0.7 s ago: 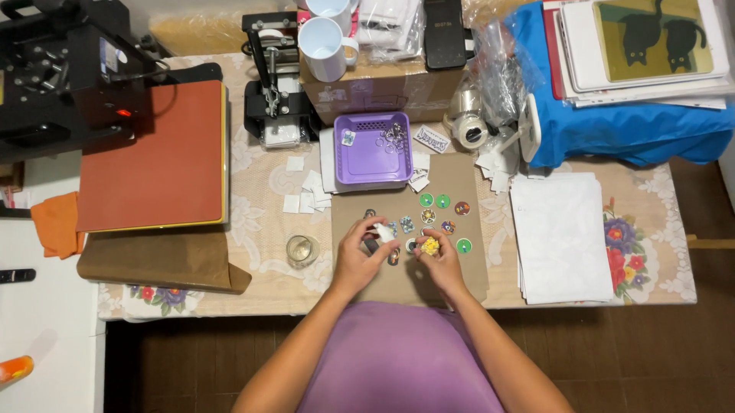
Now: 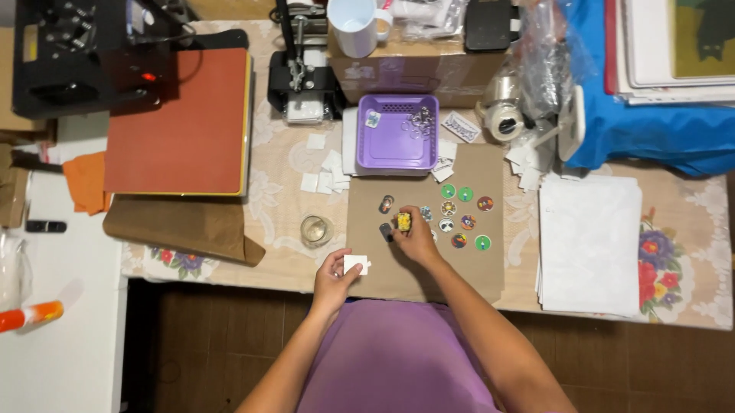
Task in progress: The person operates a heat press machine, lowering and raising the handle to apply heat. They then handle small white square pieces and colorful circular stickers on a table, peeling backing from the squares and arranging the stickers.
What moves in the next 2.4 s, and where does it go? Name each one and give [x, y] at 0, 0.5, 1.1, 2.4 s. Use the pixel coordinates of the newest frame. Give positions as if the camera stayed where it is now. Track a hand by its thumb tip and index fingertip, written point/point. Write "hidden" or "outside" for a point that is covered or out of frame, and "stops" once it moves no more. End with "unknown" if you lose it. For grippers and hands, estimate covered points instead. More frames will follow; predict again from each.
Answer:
small white square piece: [356, 265] [359, 263] [418, 255] hidden
yellow patterned piece: [403, 221] [377, 243] stops
left hand: [361, 268]/[349, 252] [362, 271]/[345, 259] [421, 268]/[418, 252] [277, 281]/[278, 271]
right hand: [393, 233]/[400, 210] [387, 256]/[383, 233] [422, 261]/[426, 241] [314, 240]/[314, 231]

